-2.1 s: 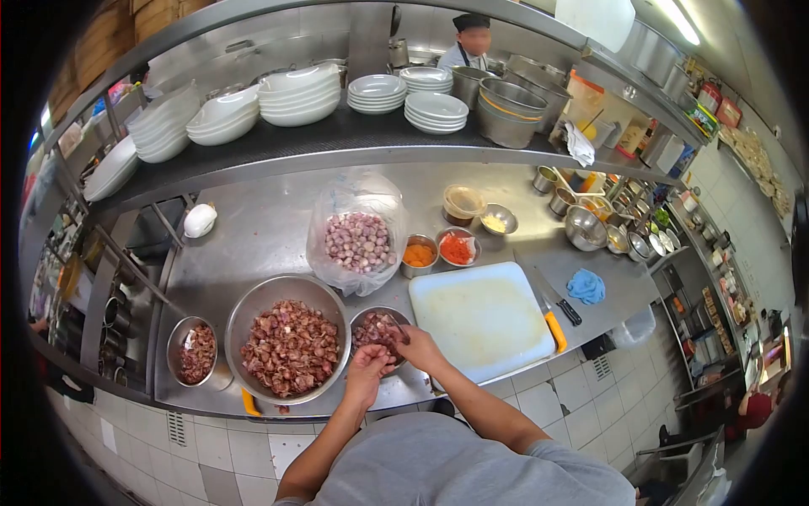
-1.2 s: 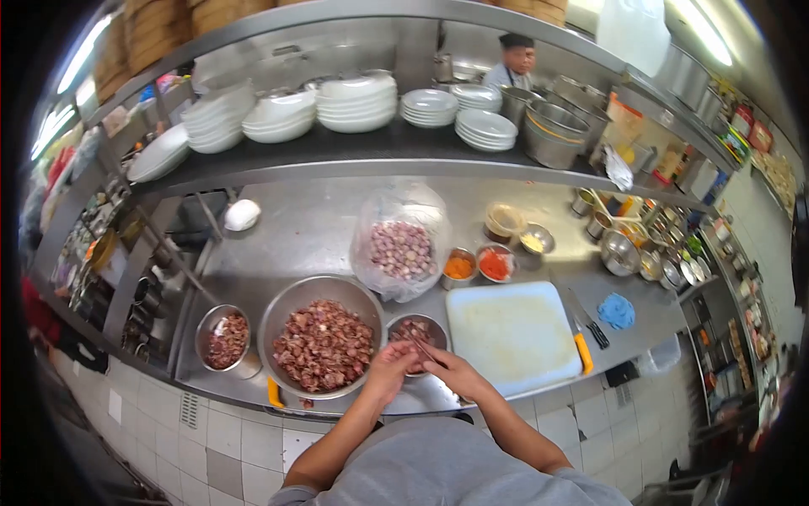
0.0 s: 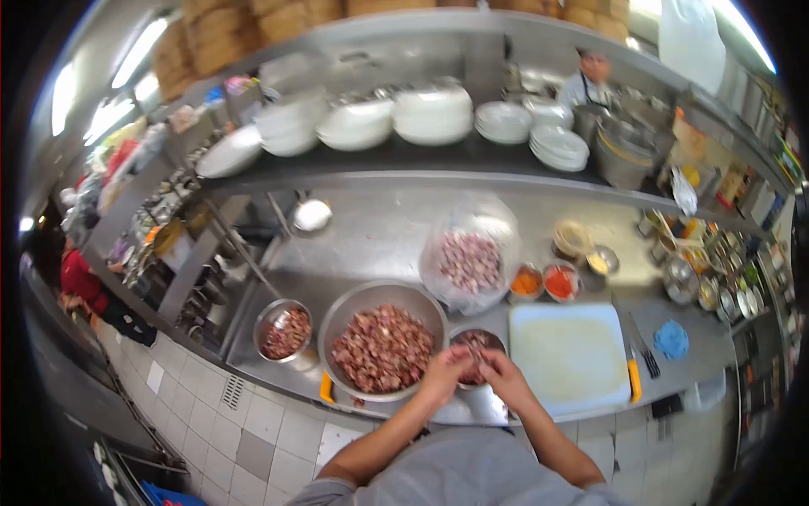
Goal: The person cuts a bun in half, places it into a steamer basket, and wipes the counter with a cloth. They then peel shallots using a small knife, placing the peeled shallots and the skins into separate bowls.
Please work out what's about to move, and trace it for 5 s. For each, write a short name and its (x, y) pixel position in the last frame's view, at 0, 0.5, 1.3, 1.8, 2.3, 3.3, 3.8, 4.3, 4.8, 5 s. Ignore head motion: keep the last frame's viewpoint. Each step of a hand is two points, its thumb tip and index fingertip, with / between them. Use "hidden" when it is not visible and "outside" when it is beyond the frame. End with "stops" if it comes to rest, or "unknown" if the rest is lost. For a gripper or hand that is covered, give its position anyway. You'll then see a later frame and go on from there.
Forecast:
small shallot: (473, 358) (466, 356) (472, 357) (467, 356) (469, 356) (472, 365) (467, 365) (472, 360) (469, 359) (452, 352)
left hand: (471, 358)/(472, 350) (466, 358)/(466, 346) (468, 353)/(471, 342) (469, 361)/(468, 346) (470, 362)/(472, 348) (472, 370)/(474, 359) (466, 367)/(470, 359) (470, 362)/(475, 350) (463, 363)/(467, 354) (453, 352)/(457, 341)
right hand: (482, 367)/(479, 352) (478, 367)/(477, 349) (489, 357)/(483, 351) (479, 371)/(477, 352) (483, 369)/(477, 356) (480, 380)/(478, 360) (476, 372)/(474, 357) (481, 370)/(478, 361) (479, 366)/(474, 359) (484, 349)/(476, 345)

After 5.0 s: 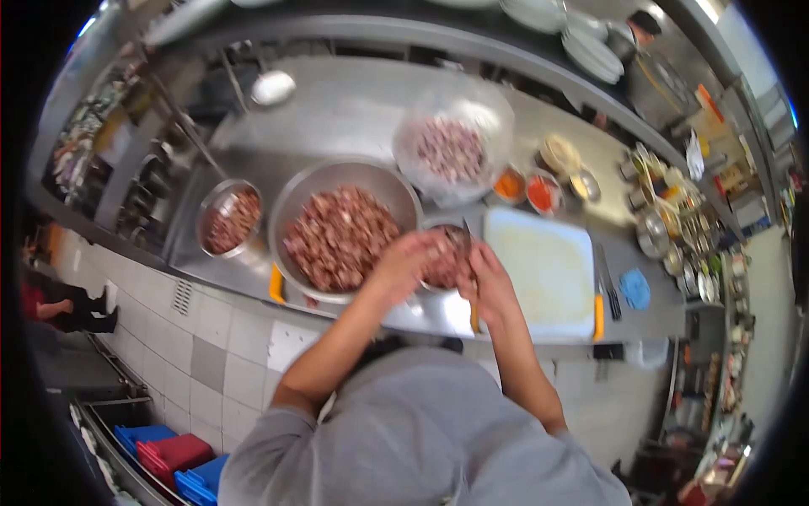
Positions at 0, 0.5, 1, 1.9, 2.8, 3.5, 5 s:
small paring knife with yellow-brown handle: (471, 268) (467, 272) (463, 270) (461, 272) (456, 271) stops
small shallot: (434, 249) (428, 238) (434, 245) (450, 269) hidden hidden hidden
small shallot: hidden hidden hidden hidden hidden (395, 235) (436, 252)
left hand: (435, 249)/(441, 237) (431, 246)/(429, 230) (435, 255)/(433, 235) (446, 264)/(437, 277) (374, 253)/(376, 243) (393, 239)/(397, 229) (435, 259)/(442, 244)
right hand: (474, 251)/(464, 244) (465, 263)/(465, 241) (463, 272)/(457, 249) (450, 278)/(457, 253) (456, 278)/(450, 269) (450, 281)/(443, 269) (457, 262)/(447, 257)

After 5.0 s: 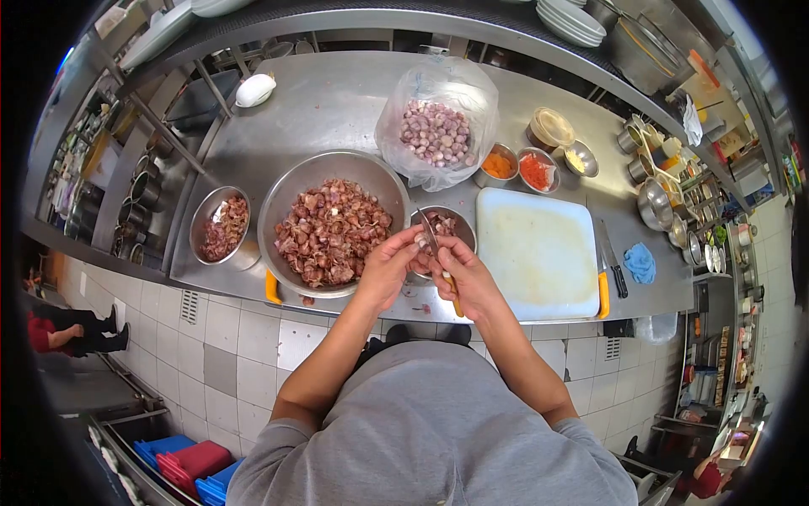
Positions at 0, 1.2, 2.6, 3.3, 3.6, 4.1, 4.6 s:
small paring knife with yellow-brown handle: (439, 254) (431, 253) (447, 251) (436, 248) (431, 247) (459, 241) (438, 245)
small shallot: (421, 240) (425, 249) (437, 240) (424, 237) (420, 242) (435, 236) (428, 241)
right hand: (443, 250)/(433, 245) (436, 266)/(433, 239) (450, 249)/(442, 242) (437, 259)/(436, 228) (432, 261)/(429, 235) (460, 247)/(453, 227) (442, 261)/(440, 233)

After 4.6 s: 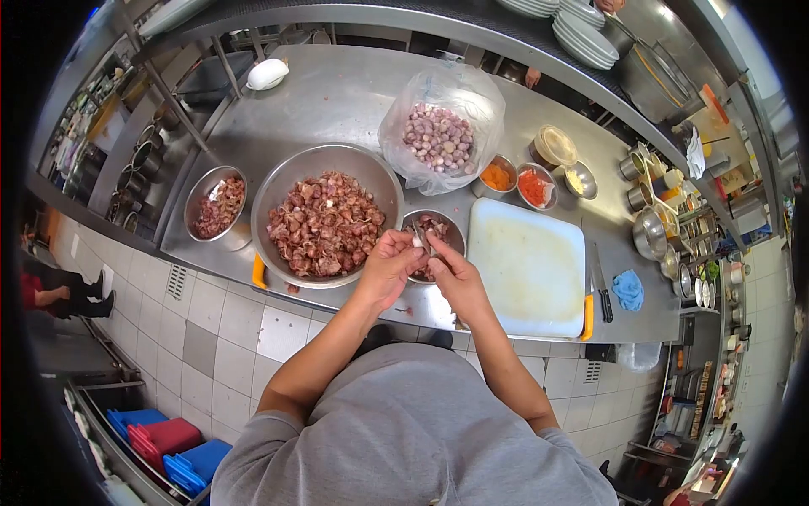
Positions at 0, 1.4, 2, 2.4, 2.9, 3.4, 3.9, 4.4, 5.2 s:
small paring knife with yellow-brown handle: (427, 248) (439, 250) (418, 255) (426, 252) (430, 256) (449, 260) (443, 262) (443, 268) (482, 256)
small shallot: (417, 243) (410, 242) (406, 246) (410, 241) (412, 244) (403, 244) (415, 127) hidden hidden
left hand: (416, 251)/(410, 240) (402, 246)/(409, 232) (403, 253)/(407, 236) (405, 250)/(408, 233) (406, 250)/(413, 232) (399, 244)/(403, 235) (421, 144)/(417, 121) (343, 253)/(349, 242) (433, 137)/(433, 131)
right hand: (429, 264)/(430, 236) (435, 260)/(439, 235) (422, 274)/(419, 247) (425, 269)/(426, 240) (433, 266)/(426, 243) (450, 253)/(447, 231) (443, 255)/(438, 244) (446, 265)/(437, 260) (487, 260)/(475, 252)

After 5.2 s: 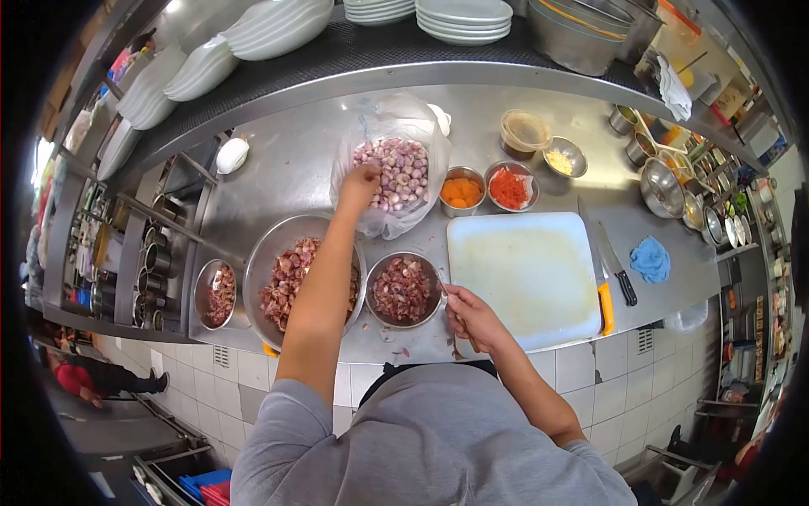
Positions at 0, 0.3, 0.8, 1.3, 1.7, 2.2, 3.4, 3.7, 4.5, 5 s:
small paring knife with yellow-brown handle: (446, 295) (419, 256) (386, 285) (400, 281) (368, 286) (370, 281) (377, 281) (368, 280) (363, 279) (357, 282)
small pale purple shallot: (377, 171) (378, 227) (374, 280) (368, 277) (356, 278) (356, 278) (356, 270) (354, 273) (356, 281) (353, 280)
left hand: (378, 179)/(376, 172) (374, 234)/(374, 220) (376, 283)/(375, 262) (364, 281)/(367, 264) (354, 281)/(356, 263) (352, 282)/(354, 266) (351, 275)/(350, 259) (351, 277)/(353, 262) (349, 283)/(354, 273) (346, 278)/(353, 270)
right hand: (450, 299)/(440, 290) (426, 269)/(415, 244) (403, 298)/(385, 266) (395, 284)/(389, 261) (377, 300)/(371, 262) (377, 291)/(368, 263) (376, 281)/(366, 265) (373, 291)/(367, 261) (373, 295)/(364, 263) (369, 298)/(360, 259)

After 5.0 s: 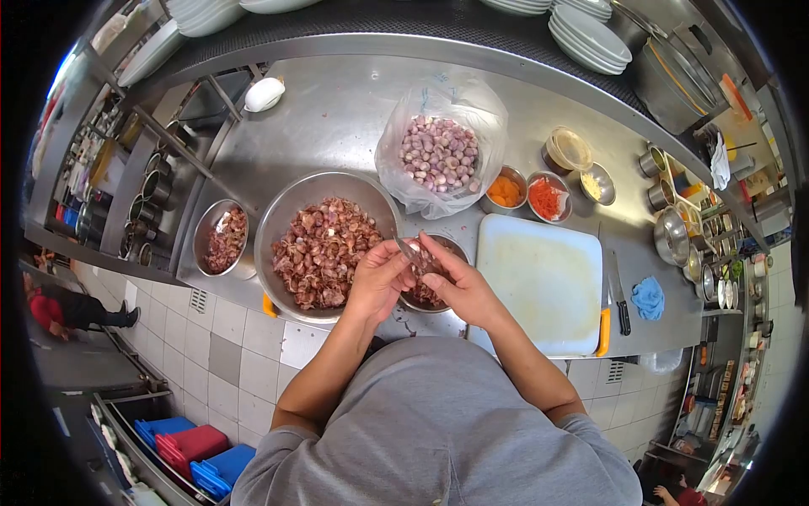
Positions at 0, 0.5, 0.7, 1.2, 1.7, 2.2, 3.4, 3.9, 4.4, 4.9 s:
small paring knife with yellow-brown handle: (416, 259) (418, 256) (437, 259) (418, 257) (439, 260) (430, 256) (425, 255) (423, 256) (437, 255) (422, 256)
right hand: (426, 278)/(423, 236) (428, 274)/(422, 241) (435, 264)/(425, 239) (428, 277)/(421, 244) (437, 270)/(430, 240) (434, 266)/(425, 241) (433, 272)/(426, 244) (434, 273)/(429, 240) (441, 264)/(438, 238) (432, 275)/(427, 242)

